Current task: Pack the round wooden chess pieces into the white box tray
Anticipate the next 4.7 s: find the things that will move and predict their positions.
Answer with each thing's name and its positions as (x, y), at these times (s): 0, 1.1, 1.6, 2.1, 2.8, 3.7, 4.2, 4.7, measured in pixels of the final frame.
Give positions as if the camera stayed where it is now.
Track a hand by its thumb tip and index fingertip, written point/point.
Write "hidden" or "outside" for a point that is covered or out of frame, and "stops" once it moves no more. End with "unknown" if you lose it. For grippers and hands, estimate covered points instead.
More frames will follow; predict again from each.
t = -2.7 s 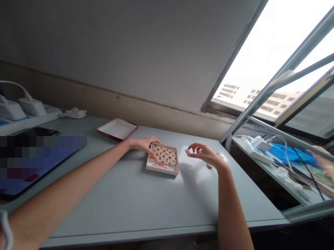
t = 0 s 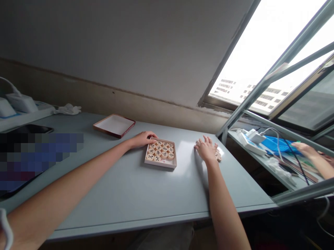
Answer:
round wooden chess piece: hidden hidden hidden hidden (180, 149) (171, 162) stops
round wooden chess piece: hidden hidden hidden hidden hidden (207, 158) (207, 158) (187, 152)
right hand: (197, 145)/(197, 141) (170, 162)/(165, 157) (171, 161)/(170, 161) (178, 148)/(177, 146) (181, 151)/(180, 148) (209, 154)/(209, 150) (202, 157)/(200, 149) (186, 154)/(185, 152)

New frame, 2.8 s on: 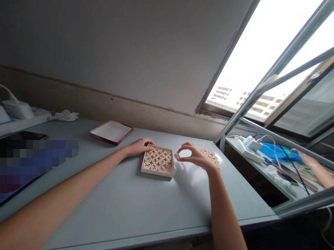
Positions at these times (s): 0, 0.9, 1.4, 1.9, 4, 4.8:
round wooden chess piece: (178, 156) (169, 171) stops
round wooden chess piece: hidden (205, 166) (205, 166) (185, 160) (152, 148) (152, 148)
round wooden chess piece: hidden hidden hidden hidden (189, 159) (160, 149)
right hand: (178, 159)/(178, 156) (208, 161)/(207, 158) (201, 165)/(198, 156) (184, 162)/(183, 160) (184, 157)/(187, 158) (161, 150)/(162, 149)

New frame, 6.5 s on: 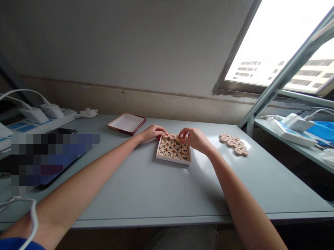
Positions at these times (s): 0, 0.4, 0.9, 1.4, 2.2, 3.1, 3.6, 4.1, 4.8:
round wooden chess piece: hidden hidden (223, 137) (186, 138) stops
right hand: (178, 139)/(180, 137) (181, 136)/(182, 133) (225, 140)/(223, 140) (188, 138)/(189, 137) (186, 139)/(187, 137) (186, 140)/(187, 138) (185, 140)/(187, 137) (185, 140)/(186, 137) (172, 138)/(172, 134)

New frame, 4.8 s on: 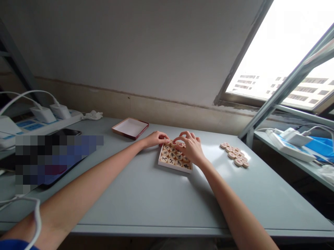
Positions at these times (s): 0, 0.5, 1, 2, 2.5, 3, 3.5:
right hand: (174, 145)/(174, 141) (177, 145)/(177, 139) (179, 146)/(180, 144) (174, 145)/(172, 141) (175, 145)/(173, 142) (179, 145)/(179, 141) (182, 145)/(182, 143)

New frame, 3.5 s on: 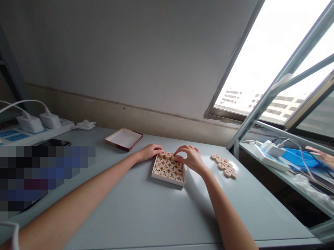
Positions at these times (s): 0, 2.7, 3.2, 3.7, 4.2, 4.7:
round wooden chess piece: hidden hidden hidden hidden (220, 169) (174, 158)
left hand: (164, 151)/(165, 154) (156, 166)/(151, 175) (159, 162)/(153, 173) (160, 162)/(156, 170) (161, 162)/(156, 171) (159, 158)/(155, 169)

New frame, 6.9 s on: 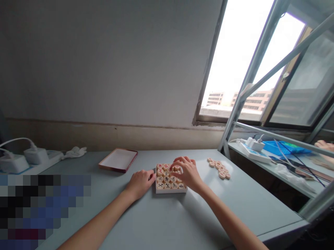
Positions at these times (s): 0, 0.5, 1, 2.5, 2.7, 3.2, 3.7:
round wooden chess piece: hidden hidden hidden hidden hidden (209, 165) (189, 167)
left hand: (155, 173)/(151, 181) (156, 174)/(154, 176) (156, 174)/(156, 173) (157, 175)/(155, 177) stops
right hand: (172, 171)/(173, 168) (168, 173)/(171, 170) (210, 168)/(208, 167) (176, 172)/(176, 169) (196, 164)/(195, 160) (209, 166)/(208, 162) (190, 169)/(188, 165)

